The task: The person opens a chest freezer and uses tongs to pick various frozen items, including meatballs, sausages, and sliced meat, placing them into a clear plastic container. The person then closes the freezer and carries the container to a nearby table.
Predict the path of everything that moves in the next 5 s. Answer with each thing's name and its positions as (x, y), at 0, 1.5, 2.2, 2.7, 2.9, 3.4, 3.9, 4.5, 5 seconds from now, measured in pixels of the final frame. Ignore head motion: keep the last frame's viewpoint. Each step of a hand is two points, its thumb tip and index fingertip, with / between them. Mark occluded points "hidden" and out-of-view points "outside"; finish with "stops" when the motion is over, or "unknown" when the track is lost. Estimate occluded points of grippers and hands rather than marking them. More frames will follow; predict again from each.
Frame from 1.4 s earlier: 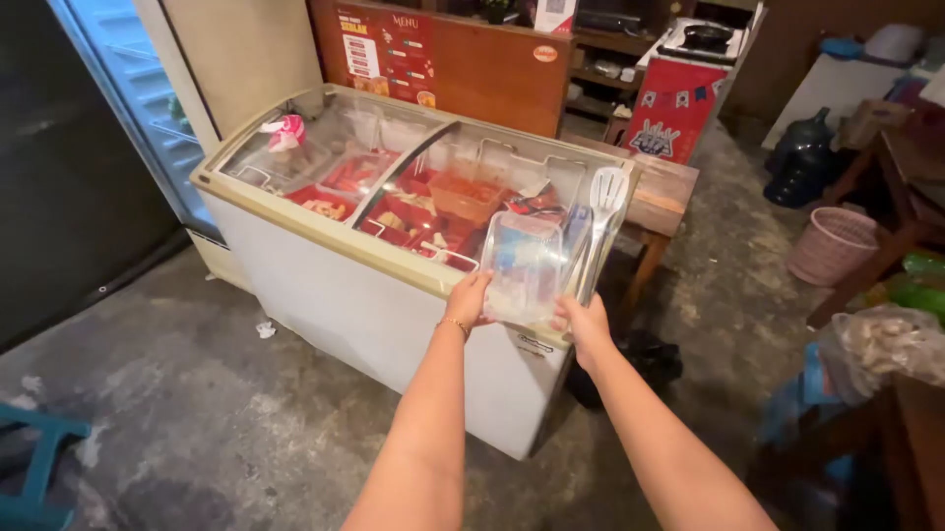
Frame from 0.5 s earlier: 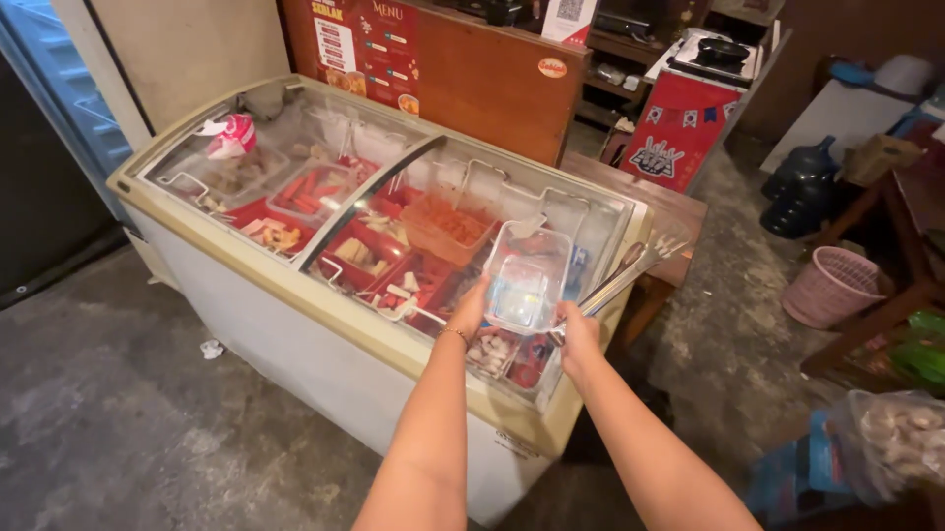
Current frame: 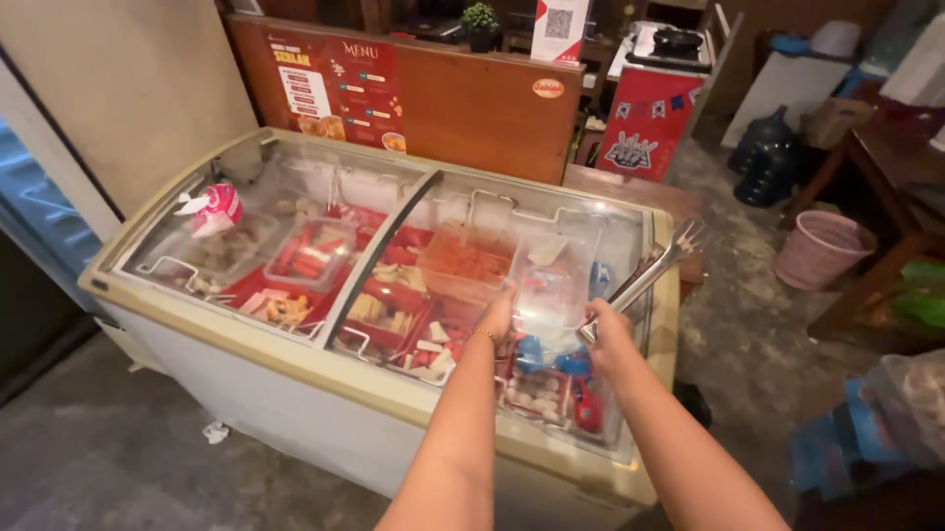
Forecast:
clear plastic container: (551, 280) (560, 269) (565, 271) (563, 266) (558, 263) (536, 250) (501, 238) (476, 231) (440, 233)
metal tongs: (642, 277) (630, 258) (647, 260) (646, 258) (643, 256) (635, 253) (628, 248) (553, 242) (502, 222)
sliding glass freezer lid: (483, 283) (483, 283) (483, 283) (483, 283) (447, 294) (439, 287) (418, 266) (364, 239) (310, 221)
left hand: (514, 281)/(519, 292) (526, 268)/(530, 273) (532, 266)/(535, 271) (529, 264)/(530, 267) (523, 262)/(526, 268) (502, 248)/(504, 256) (467, 232)/(475, 253) (443, 233)/(445, 242) (406, 238)/(412, 245)
right hand: (588, 305)/(591, 309) (597, 300)/(605, 305) (602, 297)/(607, 308) (602, 292)/(615, 304) (602, 290)/(617, 300) (594, 283)/(609, 300) (577, 272)/(580, 288) (507, 260)/(504, 274) (469, 251)/(463, 257)

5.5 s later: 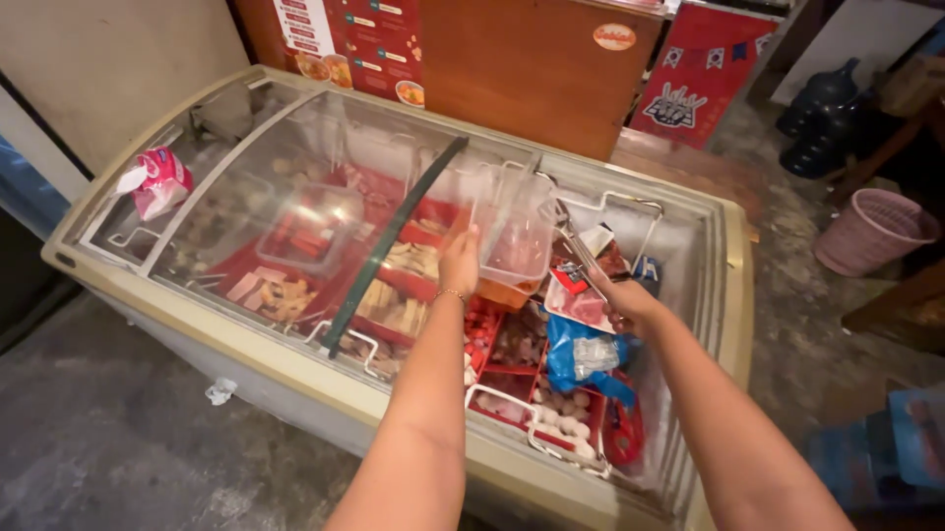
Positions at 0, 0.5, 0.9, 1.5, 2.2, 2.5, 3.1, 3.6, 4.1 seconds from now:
clear plastic container: (511, 226) (500, 297) (505, 271) (514, 263) (525, 268) (531, 268) (529, 270) (527, 272) (534, 264)
metal tongs: (582, 257) (577, 322) (558, 328) (551, 357) hidden hidden hidden hidden hidden
left hand: (474, 229)/(475, 232) (466, 302)/(463, 299) (459, 284)/(457, 281) (473, 264)/(466, 260) (487, 274)/(480, 268) (492, 275)/(484, 267) (491, 272)/(484, 264) (490, 273)/(482, 267) (493, 271)/(487, 261)
right hand: (592, 270)/(603, 299) (589, 331)/(596, 339) (572, 342)/(596, 332) (562, 363)/(577, 350) (559, 344)/(560, 342) (567, 345)/(568, 336) (577, 327)/(583, 310) (571, 336)/(571, 332) (556, 326)/(557, 322)

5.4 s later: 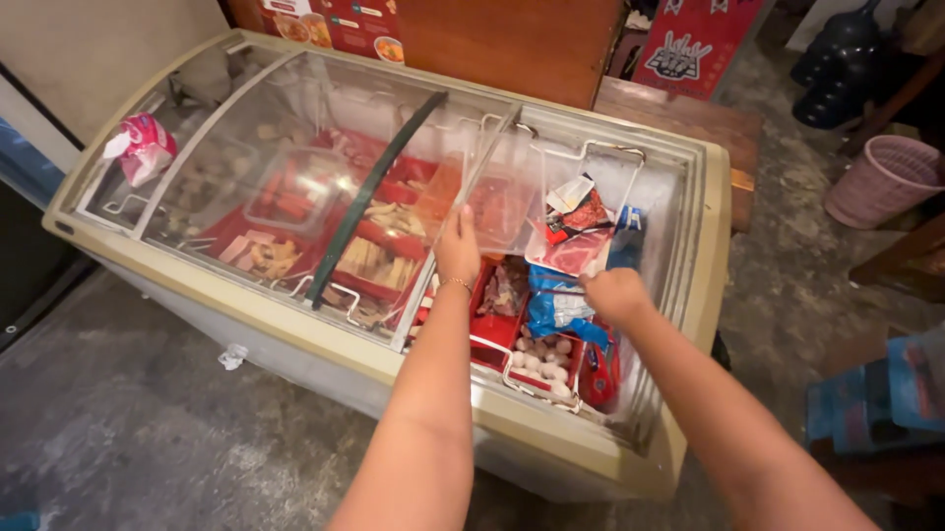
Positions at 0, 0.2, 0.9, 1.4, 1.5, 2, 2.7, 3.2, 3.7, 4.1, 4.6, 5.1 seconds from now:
clear plastic container: (502, 199) (521, 221) (524, 216) (510, 208) (509, 204) (496, 204) (503, 219) (498, 212) (502, 208) stops
metal tongs: (561, 291) (552, 292) (528, 296) (550, 290) (559, 282) (609, 249) (563, 209) (584, 189) (578, 266) (547, 279) (512, 294) (534, 287)
left hand: (466, 210)/(463, 208) (484, 225)/(479, 219) (486, 217)/(482, 207) (474, 212)/(468, 211) (472, 210)/(467, 206) (463, 214)/(460, 212) (463, 218)/(465, 229) (461, 212)/(468, 225) (465, 214)/(464, 215) (469, 210)/(463, 205) stops
right hand: (592, 292)/(592, 287) (567, 299)/(569, 294) (552, 306)/(561, 287) (570, 303)/(581, 286) (580, 298)/(588, 280) (639, 270)/(644, 256) (590, 236)/(596, 219) (615, 221)/(617, 223) (601, 289)/(608, 288) (556, 290)/(556, 290) (537, 291)/(539, 293) (554, 300)/(558, 290)

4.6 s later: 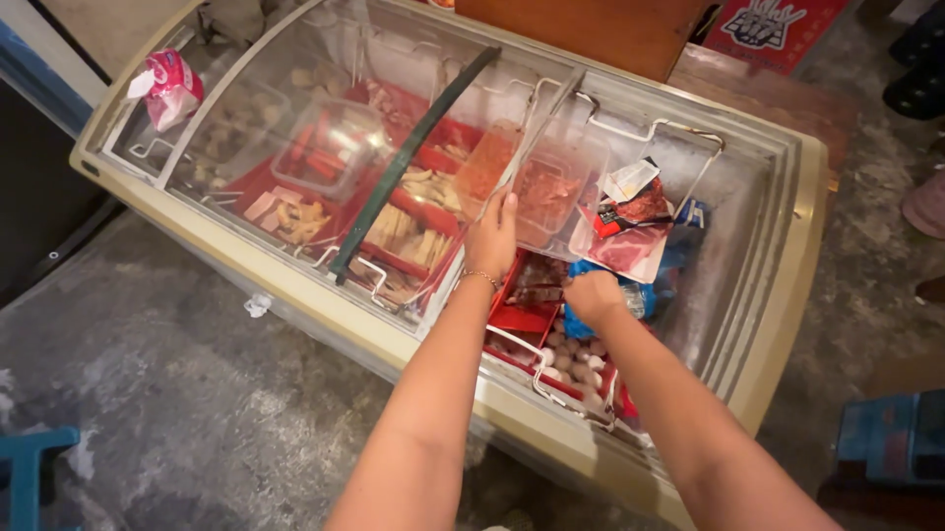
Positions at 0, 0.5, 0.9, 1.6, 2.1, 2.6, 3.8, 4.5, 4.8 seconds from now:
clear plastic container: (551, 199) (548, 197) (541, 180) (516, 173) (511, 171) (514, 165) (522, 164) stops
metal tongs: (548, 292) (574, 288) (622, 263) (634, 150) (597, 159) (645, 233) hidden (574, 292) (555, 298)
pink sausage piece: (549, 187) (545, 187) (547, 184) (520, 191) (516, 206) (524, 197) (536, 187) stops
pink sausage piece: hidden hidden (569, 251) (582, 99) (507, 220) (505, 207) (510, 196) stops
left hand: (511, 198)/(506, 186) (506, 200)/(504, 191) (504, 188)/(492, 179) (474, 188)/(466, 183) (466, 188)/(464, 184) (470, 187)/(466, 185) (471, 182)/(477, 182) stops
right hand: (576, 292)/(578, 293) (595, 305)/(600, 293) (651, 290)/(655, 274) (673, 196)/(674, 195) (643, 203)/(642, 196) (689, 254)/(698, 257) (593, 270)/(595, 271) (589, 297)/(603, 280) (584, 301)/(585, 293)

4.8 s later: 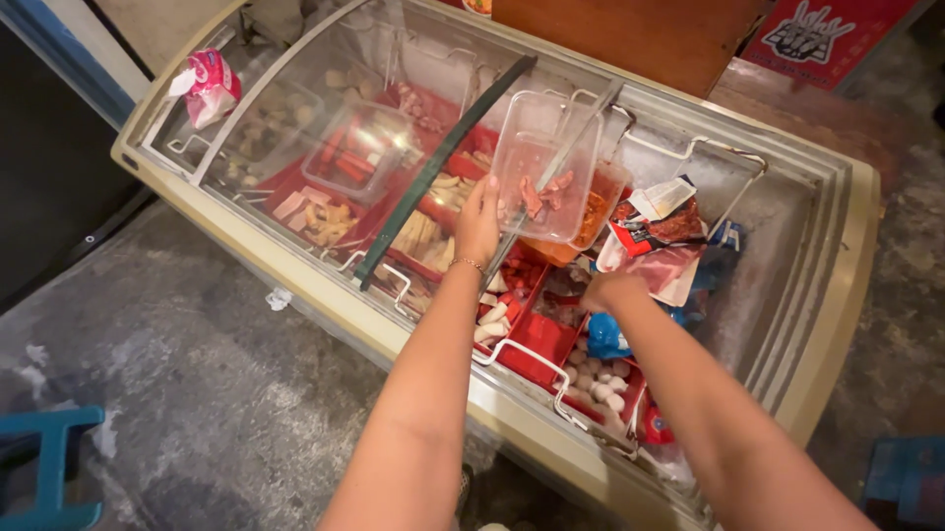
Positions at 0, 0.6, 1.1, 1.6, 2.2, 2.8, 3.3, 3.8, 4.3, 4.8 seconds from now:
clear plastic container: (545, 165) (534, 159) (543, 156) (537, 147) (523, 142) (526, 137) (529, 144) (531, 145) (538, 148) (541, 145)
metal tongs: (569, 301) (578, 296) (575, 306) (567, 309) (572, 293) (582, 272) (595, 274) (577, 265) (563, 291) (562, 293)
pink sausage piece: (557, 189) (547, 182) (555, 180) (552, 172) (539, 163) (542, 158) (542, 171) (544, 175) stops
pink sausage piece: (530, 198) (523, 193) (530, 190) (525, 183) (510, 175) (511, 172) (514, 185) (515, 186) (520, 189) (523, 188)
left hand: (493, 182)/(497, 178) (484, 179)/(492, 177) (493, 173)/(495, 170) (486, 165)/(490, 164) (473, 157)/(479, 154) (476, 151)/(481, 148) (480, 160)/(483, 157) (478, 156)/(482, 155) (484, 159)/(481, 155) (489, 159)/(488, 156)
right hand: (598, 305)/(599, 297) (598, 306)/(617, 293) (591, 316)/(607, 306) (584, 325)/(601, 313) (595, 305)/(604, 292) (608, 288)/(634, 303) (619, 288)/(635, 302) (597, 284)/(608, 266) (583, 295)/(598, 269) (589, 293)/(589, 288)

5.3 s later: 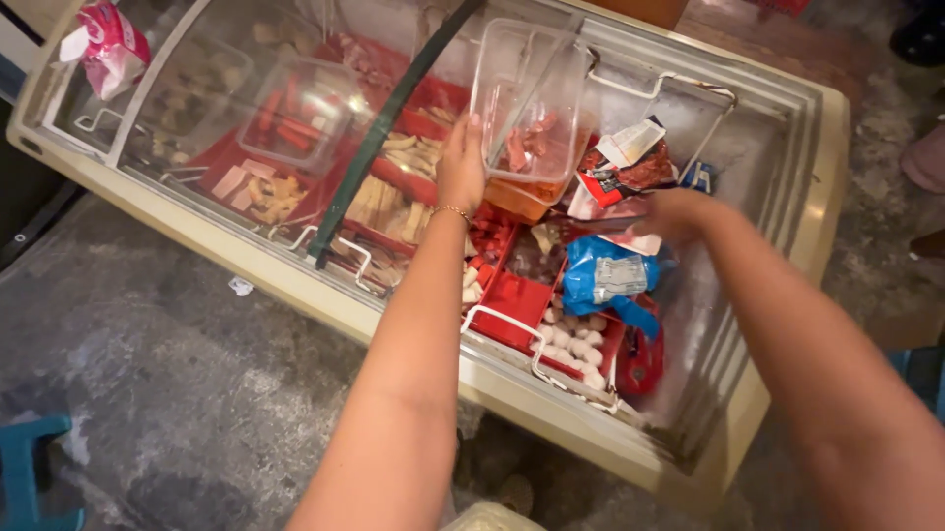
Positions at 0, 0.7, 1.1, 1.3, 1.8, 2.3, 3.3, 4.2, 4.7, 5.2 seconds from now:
clear plastic container: (529, 102) (531, 111) (545, 129) (543, 119) (539, 115) (535, 111) (533, 118) (501, 105) (534, 93) (539, 98)
metal tongs: (598, 224) (620, 222) (599, 239) (590, 247) (567, 265) (617, 219) (618, 115) (673, 186) (588, 257) (574, 237)
pink sausage piece: (540, 139) (537, 139) (550, 151) (547, 148) (546, 144) (542, 145) (542, 153) (513, 143) (540, 134) (546, 137)
pale frozen food piece: hidden hidden hidden hidden hidden (569, 220) (537, 109) (480, 134) (510, 121) (514, 125)
left hand: (474, 121)/(471, 115) (486, 125)/(479, 119) (495, 134)/(490, 128) (494, 131)/(488, 124) (488, 129)/(487, 125) (488, 129)/(481, 120) (489, 140)/(477, 130) (458, 125)/(456, 120) (487, 116)/(480, 106) (487, 122)/(485, 115)
right hand: (635, 239)/(619, 216) (662, 237)/(664, 221) (580, 265)/(585, 255) (562, 253)/(574, 256) (590, 267)/(597, 252) (649, 238)/(665, 227) (676, 142)/(687, 160) (726, 207)/(732, 224) (607, 275)/(633, 277) (588, 260)/(589, 259)

